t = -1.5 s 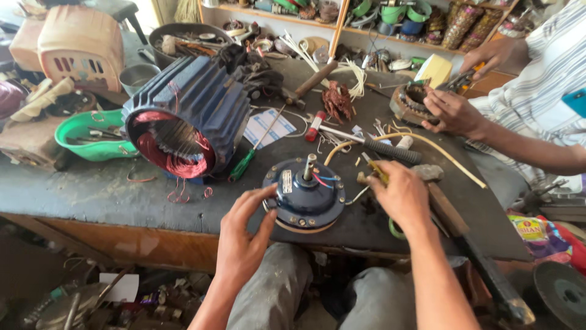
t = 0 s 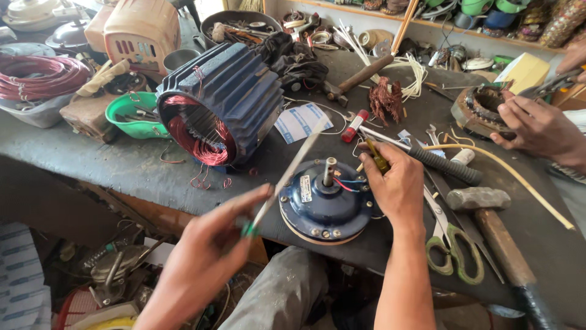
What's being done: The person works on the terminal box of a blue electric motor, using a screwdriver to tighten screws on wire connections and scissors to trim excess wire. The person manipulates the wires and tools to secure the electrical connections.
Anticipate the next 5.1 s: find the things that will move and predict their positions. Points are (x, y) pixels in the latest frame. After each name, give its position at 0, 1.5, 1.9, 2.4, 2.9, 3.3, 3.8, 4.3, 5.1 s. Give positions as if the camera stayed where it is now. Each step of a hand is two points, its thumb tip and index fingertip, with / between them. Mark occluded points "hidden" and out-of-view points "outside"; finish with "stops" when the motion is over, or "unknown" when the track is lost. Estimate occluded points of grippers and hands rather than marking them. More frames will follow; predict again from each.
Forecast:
long green-handled screwdriver: (273, 195) (318, 264) (272, 249) (263, 193) (265, 194) (263, 193) (255, 193) (250, 180) (253, 169)
small yellow screwdriver: (375, 155) (362, 164) (367, 161) (381, 182) (368, 192) (361, 195) (351, 197) (363, 196) (361, 192)
left hand: (244, 244)/(260, 197) (309, 320)/(300, 232) (260, 282)/(267, 199) (253, 201)/(264, 187) (257, 199)/(265, 189) (257, 200)/(263, 189) (254, 198)/(261, 189) (256, 185)/(261, 172) (256, 176)/(265, 160)
right hand: (363, 156)/(365, 143) (339, 178)/(335, 155) (342, 169)/(340, 152) (388, 192)/(374, 171) (366, 198)/(360, 178) (354, 198)/(351, 179) (344, 201)/(344, 183) (354, 205)/(351, 185) (359, 200)/(349, 186)

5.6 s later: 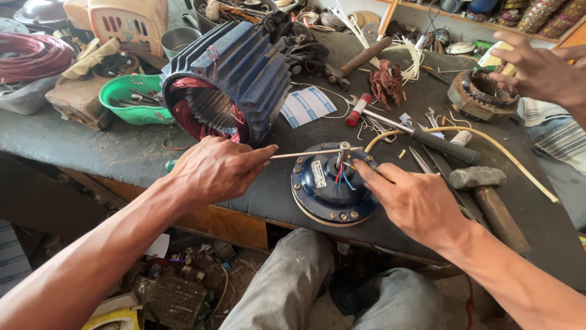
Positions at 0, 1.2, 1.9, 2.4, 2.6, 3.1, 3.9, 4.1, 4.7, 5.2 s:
long green-handled screwdriver: (266, 158) (265, 155) (269, 154) (269, 151) (269, 152) (272, 149) (277, 151) (278, 152) (290, 152) (295, 153)
left hand: (262, 166)/(273, 147) (263, 161)/(273, 148) (263, 160)/(274, 147) (268, 157)/(277, 145) (266, 158)/(275, 146) (267, 155)/(275, 145) (273, 158)/(282, 148) (274, 158)/(283, 147) (287, 158)/(292, 149) (293, 159)/(298, 151)
right hand: (371, 188)/(357, 161) (375, 184)/(355, 164) (366, 188)/(353, 164) (364, 187)/(356, 164) (366, 187)/(355, 164) (381, 183)/(353, 159) (365, 179)/(355, 163) (369, 176)/(353, 162) (369, 177)/(363, 163) (379, 183)/(356, 170)

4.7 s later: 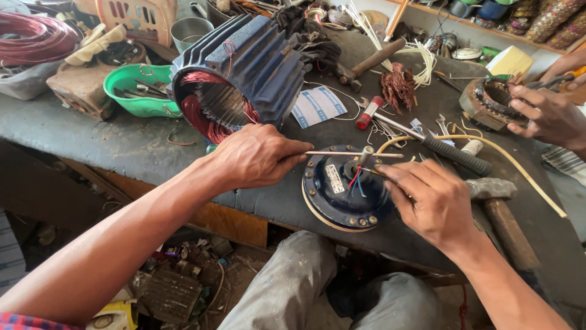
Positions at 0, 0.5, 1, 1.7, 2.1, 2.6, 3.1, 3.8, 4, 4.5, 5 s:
long green-handled screwdriver: (305, 152) (310, 153) (312, 154) (316, 153) (316, 155) (313, 166) (310, 167) (306, 165) (304, 166) (304, 174) (300, 174)
small yellow screwdriver: (386, 177) (386, 181) (387, 181) (389, 175) (392, 175) (394, 171) (392, 177) (362, 193) stops
left hand: (303, 158)/(307, 149) (308, 160)/(312, 151) (311, 160)/(316, 152) (314, 160)/(318, 153) (316, 161)/(318, 154) (313, 169)/(309, 168) (310, 170)/(303, 171) (304, 171)/(298, 173) (302, 171)/(297, 173) (302, 181)/(298, 182) (296, 182)/(293, 182)
right hand: (385, 181)/(380, 167) (395, 188)/(374, 174) (396, 186)/(382, 171) (392, 181)/(381, 168) (391, 177)/(407, 180) (390, 170)/(389, 173) (398, 182)/(398, 191) (362, 174)/(362, 167) (365, 172)/(365, 166) (358, 177)/(368, 170) (358, 172)/(364, 167)

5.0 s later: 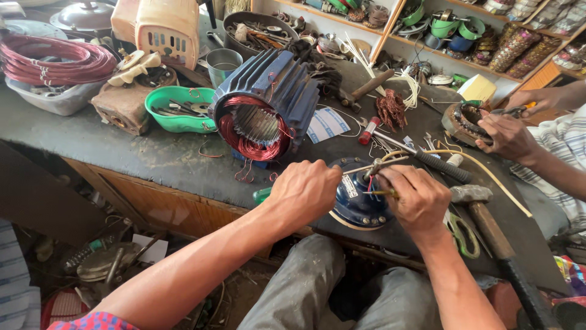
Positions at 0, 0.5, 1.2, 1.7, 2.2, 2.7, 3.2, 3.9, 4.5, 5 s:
long green-handled screwdriver: (333, 177) (333, 174) (320, 185) (303, 200) (303, 199) (312, 185) (316, 182) stops
left hand: (327, 184)/(323, 185) (332, 176)/(326, 176) (316, 194)/(313, 192) (305, 204)/(298, 207) (309, 200)/(300, 203) (308, 191)/(313, 167) (367, 177)/(367, 141) (374, 186)/(357, 139) (369, 182)/(353, 141) (367, 186)/(350, 143)
right hand: (379, 175)/(384, 171) (377, 176)/(380, 170) (377, 180)/(387, 176) (377, 182)/(384, 174) (380, 177)/(385, 171) (381, 179)/(385, 173) (378, 182)/(384, 171) (379, 179)/(389, 173) (379, 189)/(385, 176) (375, 185)/(382, 176)

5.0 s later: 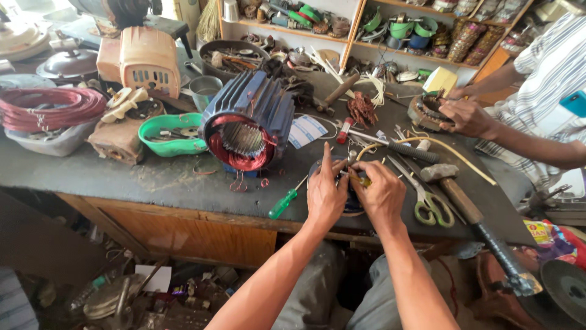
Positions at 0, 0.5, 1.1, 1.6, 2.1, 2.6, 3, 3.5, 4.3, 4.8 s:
small yellow screwdriver: (362, 181) (358, 172) (357, 180) (364, 176) (369, 181) (365, 176) (368, 175) (359, 171) (377, 167) (376, 172)
left hand: (345, 178)/(324, 142) (346, 177)/(327, 140) (349, 175)/(330, 139) (351, 178)/(335, 140) (352, 176)/(334, 139) (352, 176)/(334, 138) (352, 174)/(334, 137) (351, 178)/(334, 137) (351, 171)/(335, 134) (352, 168)/(339, 131)
right hand: (350, 175)/(355, 166) (352, 174)/(363, 167) (357, 168)/(361, 161) (358, 178)/(365, 170) (359, 171)/(365, 163) (356, 171)/(362, 163) (358, 171)/(366, 164) (357, 175)/(369, 166) (359, 172)/(363, 167) (362, 169)/(368, 165)

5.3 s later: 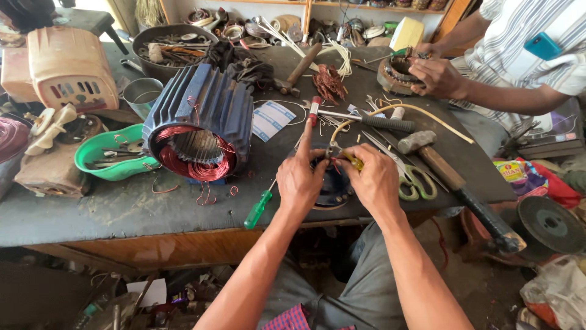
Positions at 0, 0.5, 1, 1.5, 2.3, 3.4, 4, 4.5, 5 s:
small yellow screwdriver: (353, 160) (352, 156) (354, 151) (366, 149) (365, 153) (373, 155) (374, 148) (384, 145) (371, 133)
left hand: (326, 164)/(307, 118) (324, 163)/(324, 117) (324, 164)/(317, 113) (325, 162)/(321, 108) (325, 164)/(323, 110) (327, 162)/(323, 108) (332, 156)/(322, 107) (332, 160)/(328, 112) (332, 158)/(332, 111)
right hand: (339, 162)/(344, 157) (337, 160)/(339, 155) (335, 157)/(341, 152) (339, 160)/(354, 162) (340, 161)/(359, 168) (344, 161)/(364, 170) (343, 158)/(357, 157) (378, 154)/(383, 134) (405, 185)/(407, 164)

